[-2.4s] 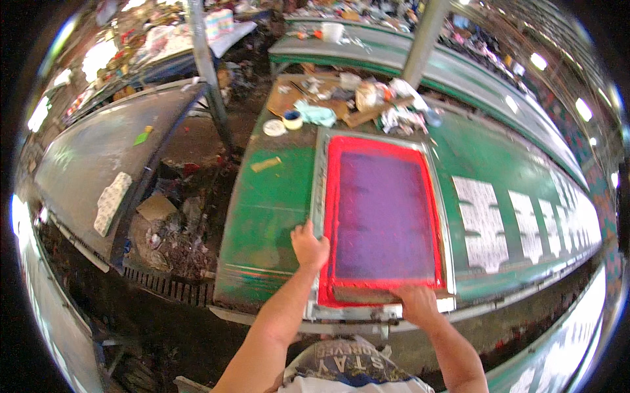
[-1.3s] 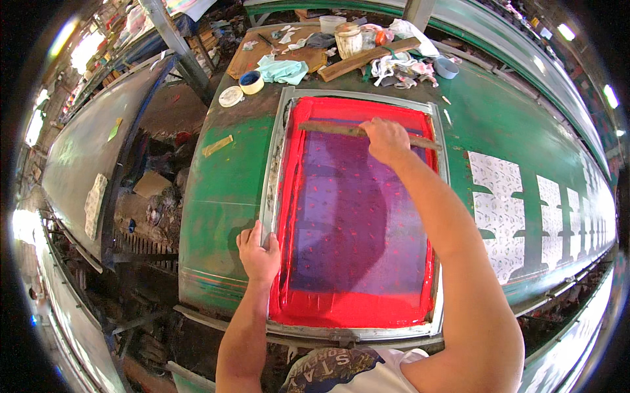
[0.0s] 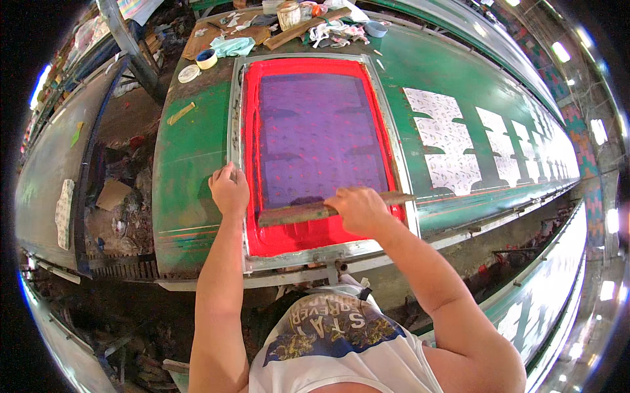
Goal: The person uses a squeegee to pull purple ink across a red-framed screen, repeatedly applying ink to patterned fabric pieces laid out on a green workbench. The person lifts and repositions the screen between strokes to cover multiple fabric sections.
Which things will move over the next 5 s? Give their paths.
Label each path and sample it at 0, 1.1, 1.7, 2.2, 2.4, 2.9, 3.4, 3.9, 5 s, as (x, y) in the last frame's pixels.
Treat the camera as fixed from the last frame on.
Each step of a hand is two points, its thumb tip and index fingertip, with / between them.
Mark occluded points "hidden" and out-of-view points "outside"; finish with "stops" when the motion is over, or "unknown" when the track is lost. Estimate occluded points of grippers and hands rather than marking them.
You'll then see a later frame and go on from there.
metal printing screen with red border and purple mesh: (320, 152) (320, 152) (322, 145) (368, 129) (399, 136) (429, 145) stops
paint-stained wooden squeegee: (335, 207) (332, 247) (338, 251) (394, 226) (427, 221) (461, 221) (464, 219) (466, 211) (448, 120)
left hand: (238, 170)/(231, 163) (227, 183)/(220, 170) (224, 189)/(217, 174) (273, 159)/(266, 147) (325, 159)/(317, 148) (380, 169)/(377, 162) (384, 170)/(383, 165) (393, 168)/(393, 165) (399, 166)/(397, 159)
right hand: (343, 213)/(331, 204) (403, 209)/(406, 191) (403, 205)/(402, 195) (444, 187)/(444, 179) (464, 186)/(464, 181) (489, 190)/(487, 185) (488, 199)/(490, 186) (479, 218)/(472, 206) (446, 125)/(438, 117)

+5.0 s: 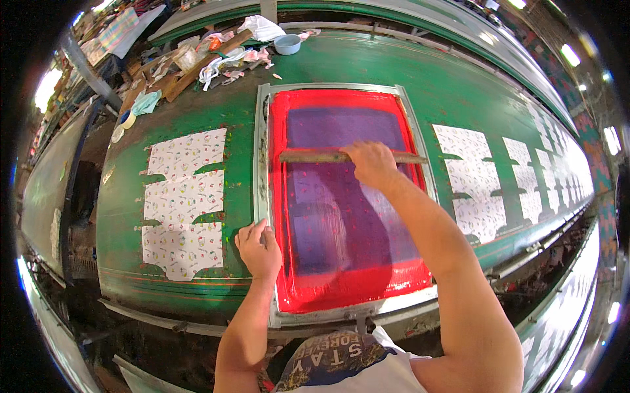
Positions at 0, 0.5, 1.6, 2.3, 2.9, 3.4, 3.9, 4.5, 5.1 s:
metal printing screen with red border and purple mesh: (346, 194) (346, 194) (346, 194) (346, 194) (345, 191) (350, 190) (407, 177) (458, 180) (467, 187)
paint-stained wooden squeegee: (352, 157) (342, 95) (373, 269) (367, 299) (361, 300) (364, 304) (425, 280) (478, 268) (484, 266)
left hand: (267, 229)/(265, 221) (265, 234)/(263, 225) (270, 222)/(263, 213) (257, 223)/(250, 210) (250, 230)/(243, 216) (248, 231)/(243, 219) (307, 212)/(301, 208) (400, 217)/(399, 216) (407, 217)/(405, 216)
right hand: (357, 164)/(346, 152) (346, 99)/(337, 94) (374, 273)/(362, 264) (383, 318)/(371, 303) (427, 263)/(430, 247) (437, 260)/(438, 248) (479, 237)/(480, 228) (507, 232)/(506, 228) (512, 240)/(515, 228)

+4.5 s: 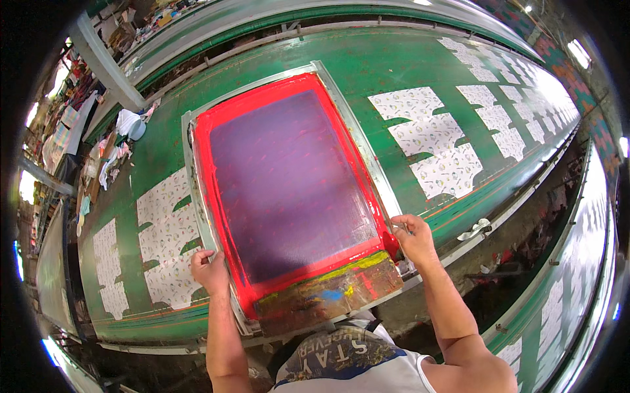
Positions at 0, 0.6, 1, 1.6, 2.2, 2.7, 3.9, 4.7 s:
metal printing screen with red border and purple mesh: (288, 189) (302, 192) stops
paint-stained wooden squeegee: (330, 296) (341, 291) (339, 288) (342, 288) (311, 213) (274, 119) (316, 216) (343, 292)
left hand: (219, 254)/(212, 255) (230, 251)/(223, 251) (236, 247)/(230, 245) (242, 239)/(221, 231) (237, 243)/(224, 238) (236, 250)/(224, 243) (236, 241)/(224, 237) (232, 240)/(217, 233)
right hand: (393, 231)/(393, 223) (399, 241)/(400, 222) (369, 300)/(349, 289) (357, 293)/(335, 281) (317, 219)/(301, 209) (276, 120)/(271, 117) (320, 220)/(307, 216) (358, 307)/(337, 296)

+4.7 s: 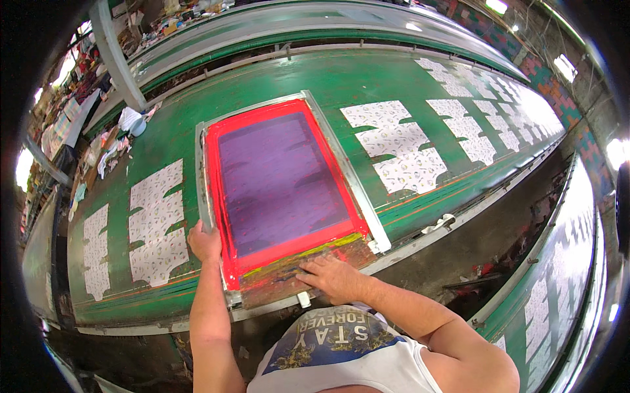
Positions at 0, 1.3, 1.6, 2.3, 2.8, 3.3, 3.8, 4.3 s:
metal printing screen with red border and purple mesh: (279, 186) (279, 182) (312, 159) (395, 147) (398, 149) stops
paint-stained wooden squeegee: (307, 272) (308, 279) (351, 249) (438, 217) (438, 217) (443, 204) (445, 207) (425, 181)
left hand: (213, 228)/(200, 221) (206, 240)/(197, 233) (230, 215)/(223, 210) (337, 190)/(333, 187) (339, 192)/(336, 191) (350, 185)/(335, 177) (357, 174)/(341, 173) (355, 176)/(341, 176)
right hand: (321, 289)/(301, 275) (370, 219)/(368, 206) (401, 191)/(399, 180) (461, 177)/(459, 171) (461, 184)/(460, 171) (458, 211)/(447, 202) (453, 211)/(440, 203) (432, 188)/(419, 175)

